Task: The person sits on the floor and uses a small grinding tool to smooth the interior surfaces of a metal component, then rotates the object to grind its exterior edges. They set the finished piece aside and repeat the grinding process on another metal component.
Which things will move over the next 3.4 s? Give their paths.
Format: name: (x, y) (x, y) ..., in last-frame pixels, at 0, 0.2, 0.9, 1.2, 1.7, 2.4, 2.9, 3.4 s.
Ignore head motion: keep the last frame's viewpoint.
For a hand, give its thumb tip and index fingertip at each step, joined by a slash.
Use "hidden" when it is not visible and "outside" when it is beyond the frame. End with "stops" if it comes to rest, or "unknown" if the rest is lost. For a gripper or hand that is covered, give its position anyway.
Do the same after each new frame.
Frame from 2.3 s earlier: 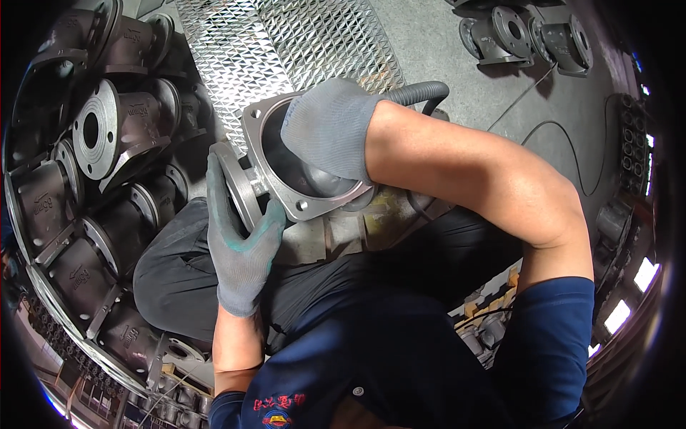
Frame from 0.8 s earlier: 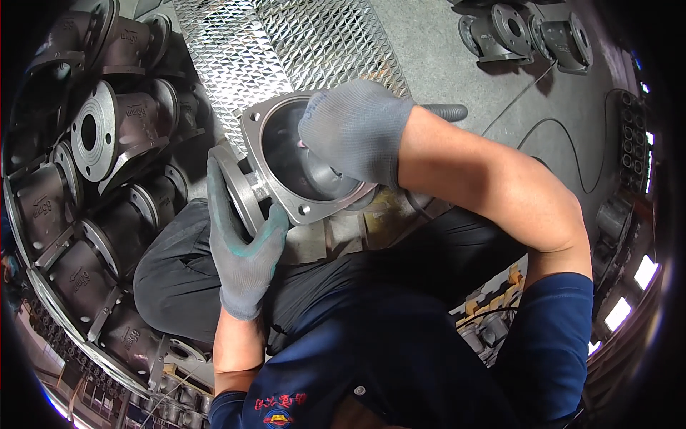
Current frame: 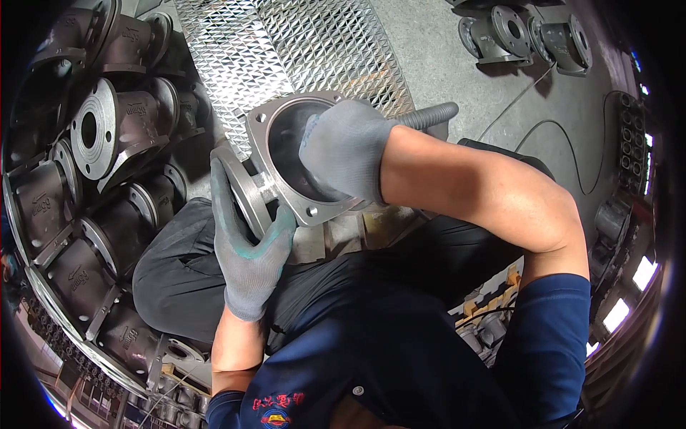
gray flanged metal valve body: (300, 169) (300, 169) (289, 177) (278, 173) (286, 174) (305, 167) (312, 166) (296, 158)
pneumatic pencil grinder with hose: (397, 122) (396, 122) (376, 107) (370, 109) (372, 110) (416, 92) (402, 109) hidden
left hand: (281, 211)/(215, 162) (282, 212)/(215, 161) (308, 216)/(228, 171) (299, 224)/(222, 183) (303, 231)/(227, 183) (316, 237)/(229, 180) (325, 235)/(229, 181) (289, 222)/(214, 174)
right hand: (335, 165)/(339, 157) (333, 168)/(337, 157) (314, 180)/(311, 164) (315, 164)/(313, 157) (312, 160)/(315, 151) (435, 109)/(422, 78) (419, 117)/(399, 93) (389, 169)/(380, 156)

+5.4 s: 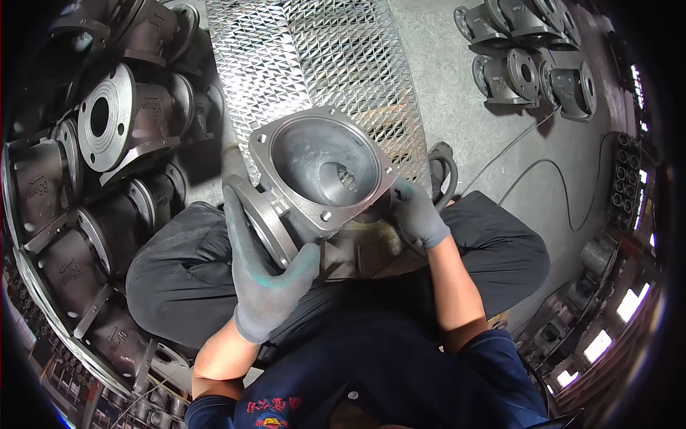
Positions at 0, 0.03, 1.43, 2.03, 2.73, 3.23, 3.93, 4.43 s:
gray flanged metal valve body: (316, 186) (315, 186) (319, 208) (322, 183) (329, 192) (328, 187) (289, 158) (286, 161)
pneumatic pencil grinder with hose: hidden hidden (444, 127) (456, 140) (425, 173) (417, 189) (316, 147) (298, 153)
left hand: (305, 251)/(228, 188) (306, 252)/(229, 189) (326, 262)/(250, 197) (301, 235)/(235, 171) (338, 247)/(255, 172) (319, 227)/(238, 160) (285, 193)/(212, 141) (297, 195)/(214, 142)
right hand: (374, 202)/(370, 182) (379, 202)/(375, 184) (375, 191)/(375, 181) (463, 157)/(454, 135) (433, 184)/(424, 162) (424, 206)/(415, 179) (334, 160)/(315, 131) (315, 167)/(296, 138)

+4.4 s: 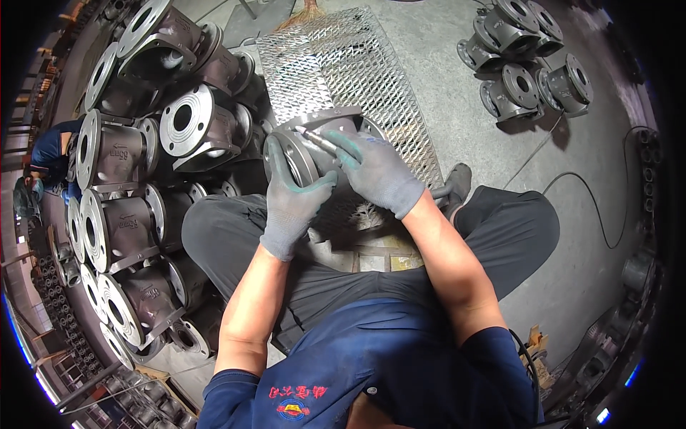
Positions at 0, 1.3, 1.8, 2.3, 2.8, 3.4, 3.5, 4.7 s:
gray flanged metal valve body: (319, 153) (334, 154) (331, 153) (327, 154) (335, 158) (349, 153) (353, 150) (324, 176)
pneumatic pencil grinder with hose: (327, 146) (399, 177) (375, 172) (355, 165) (424, 161) (404, 188) (407, 189) (375, 176)
left hand: (327, 179)/(271, 138) (330, 202)/(277, 137) (332, 214)/(282, 147) (335, 213)/(283, 144) (334, 192)/(279, 137) (350, 197)/(326, 123) (348, 187)/(325, 113) (306, 194)/(264, 166)
right hand: (339, 156)/(326, 136) (404, 194)/(401, 162) (383, 186)/(371, 157) (370, 175)/(350, 149) (430, 181)/(423, 157) (409, 211)/(406, 180) (410, 212)/(408, 180) (379, 189)/(374, 162)

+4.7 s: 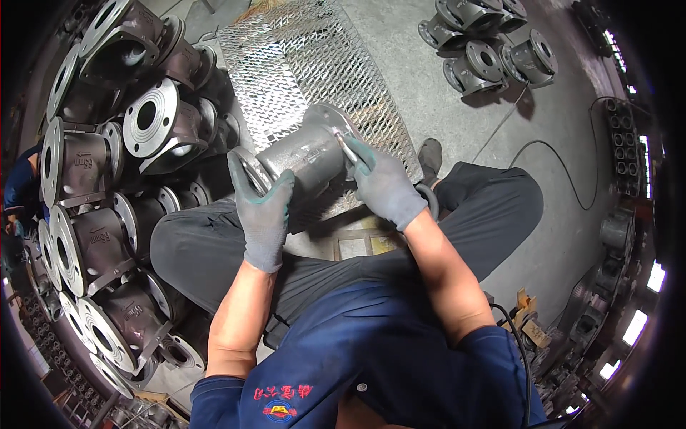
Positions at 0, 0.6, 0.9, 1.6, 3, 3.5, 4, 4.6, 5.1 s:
gray flanged metal valve body: (300, 159) (309, 158) (307, 157) (310, 159) (319, 157) stops
pneumatic pencil grinder with hose: (352, 154) (360, 154) (359, 152) (363, 171) (366, 163) (355, 157) (359, 164) (346, 205) (348, 202)
left hand: (284, 179)/(235, 156) (297, 174)/(243, 152) (299, 173)/(243, 150) (292, 177)/(241, 152) (313, 183)/(255, 149) (331, 203)/(261, 140) (324, 207)/(269, 141) (326, 206)/(268, 140) (323, 199)/(269, 139)
right hand: (357, 166)/(348, 141) (363, 163)/(353, 141) (367, 161)/(354, 141) (371, 187)/(366, 160) (367, 180)/(364, 151) (364, 168)/(343, 140) (374, 183)/(351, 151) (362, 223)/(341, 192) (362, 221)/(341, 190)

